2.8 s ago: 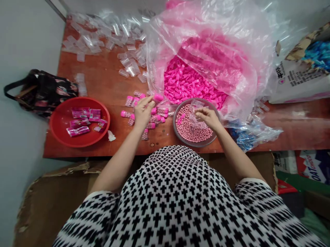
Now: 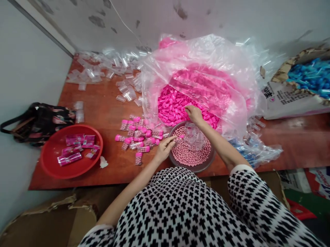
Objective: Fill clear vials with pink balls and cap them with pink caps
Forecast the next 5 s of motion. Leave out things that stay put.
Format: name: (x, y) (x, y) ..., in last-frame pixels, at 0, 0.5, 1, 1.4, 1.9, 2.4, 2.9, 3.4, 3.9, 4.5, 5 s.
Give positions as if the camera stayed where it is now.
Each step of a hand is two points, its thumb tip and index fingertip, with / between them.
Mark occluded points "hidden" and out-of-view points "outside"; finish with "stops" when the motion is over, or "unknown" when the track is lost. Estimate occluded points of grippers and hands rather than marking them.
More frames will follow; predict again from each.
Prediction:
clear vial: (174, 139) (169, 132) (177, 138) (181, 146) (184, 151) (176, 144) (179, 147) (156, 146) hidden hidden hidden
pink cap: hidden hidden (181, 136) (185, 144) (188, 150) (184, 142) (184, 145) (161, 143) hidden hidden hidden
left hand: (175, 142)/(177, 137) (170, 134)/(171, 130) (178, 139)/(180, 134) (184, 147)/(186, 143) (185, 153)/(188, 150) (178, 144)/(180, 138) (181, 147)/(184, 142) (157, 145)/(159, 142) (165, 147)/(166, 142) (172, 150)/(173, 146) (178, 152)/(179, 144)
right hand: (186, 110)/(184, 108) (179, 103)/(178, 101) (183, 138)/(180, 134) (188, 148)/(186, 146) (189, 154)/(188, 152) (197, 147)/(190, 139) (183, 142)/(181, 145) (173, 151)/(171, 151) (187, 139)/(188, 138) (183, 154)/(183, 153) (181, 153)/(181, 147)

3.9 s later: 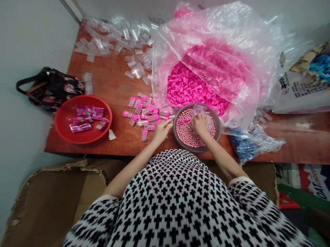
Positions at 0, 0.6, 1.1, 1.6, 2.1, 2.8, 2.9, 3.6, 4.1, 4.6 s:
clear vial: hidden hidden (186, 127) (188, 130) (175, 125) (187, 125) (189, 126) (187, 129) (183, 119) (185, 122)
pink cap: (186, 120) (186, 120) (186, 121) (186, 122) (186, 123) (191, 124) (192, 126) (190, 127) (190, 118) (191, 121)
left hand: (171, 124)/(173, 120) (178, 127)/(179, 124) (183, 130)/(185, 124) (187, 132)/(189, 127) (176, 127)/(176, 123) (189, 124)/(188, 122) (190, 125)/(189, 122) (189, 129)/(192, 126) (186, 120)/(186, 115) (188, 122)/(188, 118)
right hand: (192, 121)/(193, 120) (187, 135)/(186, 135) (186, 131)/(186, 127) (190, 133)/(187, 128) (187, 122)/(185, 120) (190, 128)/(189, 122) (192, 128)/(191, 123) (191, 131)/(187, 123) (199, 126)/(195, 116) (201, 126)/(198, 121)

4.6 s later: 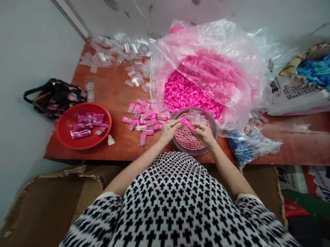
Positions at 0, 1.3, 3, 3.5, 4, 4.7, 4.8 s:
pink cap: (187, 123) (179, 120) hidden hidden hidden hidden hidden
clear vial: hidden hidden (191, 130) (183, 128) (184, 127) hidden hidden
left hand: (183, 124)/(183, 120) (177, 121)/(179, 119) (179, 129)/(180, 125) (178, 132)/(179, 126) (179, 130)/(180, 126) (173, 130)/(175, 128) (173, 129)/(175, 127)
right hand: (195, 128)/(193, 123) (178, 116)/(176, 119) (189, 133)/(188, 132) (183, 131)/(183, 129) (185, 129)/(186, 124) (184, 131)/(182, 129) (182, 130)/(181, 128)

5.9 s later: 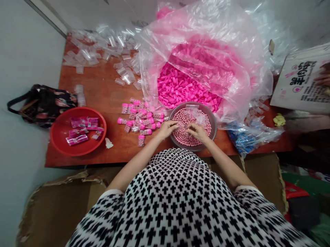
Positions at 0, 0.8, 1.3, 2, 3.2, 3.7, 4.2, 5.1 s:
clear vial: (180, 126) (176, 126) (175, 126) (182, 121) (180, 125) (177, 121) (179, 124) (137, 113)
pink cap: hidden hidden (187, 114) (186, 119) (184, 124) (186, 118) (183, 122) (141, 109)
left hand: (178, 126)/(180, 123) (177, 127)/(176, 124) (176, 126)/(175, 123) (181, 119)/(181, 118) (182, 124)/(184, 122) (178, 120)/(179, 116) (179, 123)/(183, 120) (141, 112)/(140, 108)
right hand: (186, 131)/(185, 129) (194, 119)/(192, 119) (189, 118)/(189, 115) (186, 125)/(187, 115) (185, 127)/(183, 123) (192, 123)/(189, 119) (184, 121)/(183, 120) (175, 104)/(177, 106)

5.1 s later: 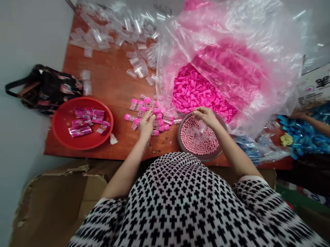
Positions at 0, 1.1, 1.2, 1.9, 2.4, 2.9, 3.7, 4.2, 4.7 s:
clear vial: (195, 113) (193, 130) (194, 131) (193, 133) (191, 129) (190, 125) (188, 120) (192, 125) (195, 130)
left hand: (156, 115)/(155, 110) (186, 135)/(187, 129) (191, 134)/(191, 126) (196, 135)/(194, 131) (193, 130)/(192, 128) (193, 127)/(191, 124) (189, 122)/(188, 119) unknown
right hand: (194, 113)/(193, 114) (196, 131)/(197, 130) (197, 133)/(198, 132) (210, 125)/(207, 120) (219, 97)/(220, 94) (220, 93)/(220, 89) (208, 87)/(208, 88) (202, 130)/(199, 124) (207, 136)/(203, 128)

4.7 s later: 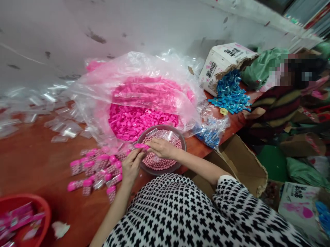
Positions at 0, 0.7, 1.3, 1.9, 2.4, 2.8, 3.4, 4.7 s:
clear vial: (140, 150) (145, 149) (143, 153) (145, 152) (142, 150) (135, 152) (115, 157) hidden
pink cap: (142, 146) (143, 144) (142, 148) (144, 147) (143, 144) (136, 146) (120, 153) hidden
left hand: (144, 152)/(144, 148) (144, 151)/(145, 146) (144, 152)/(148, 152) (143, 153)/(146, 149) (142, 151)/(144, 148) (138, 150)/(139, 148) (115, 159)/(115, 155) (127, 168)/(128, 165)
right hand: (149, 149)/(145, 145) (149, 148)/(145, 144) (147, 152)/(143, 148) (145, 155)/(135, 148) (144, 157)/(141, 139) (140, 160)/(133, 140) (153, 135)/(154, 136) (161, 148)/(161, 148)

